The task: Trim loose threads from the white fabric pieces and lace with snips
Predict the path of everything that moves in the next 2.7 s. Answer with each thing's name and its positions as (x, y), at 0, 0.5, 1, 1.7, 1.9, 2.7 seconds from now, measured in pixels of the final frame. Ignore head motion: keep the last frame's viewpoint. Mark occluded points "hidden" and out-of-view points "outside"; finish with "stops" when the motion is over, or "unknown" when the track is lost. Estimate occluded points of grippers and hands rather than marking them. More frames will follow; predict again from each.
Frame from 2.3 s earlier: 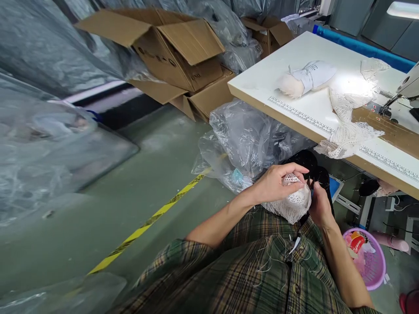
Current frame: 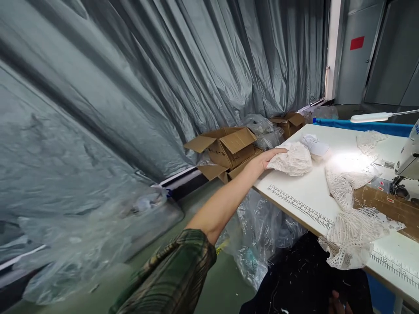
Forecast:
blue-handled thread snips: hidden hidden (347, 311) outside outside outside
chain of stitched white lace pieces: (350, 237) (350, 237) (339, 253) (324, 273) (293, 276) outside

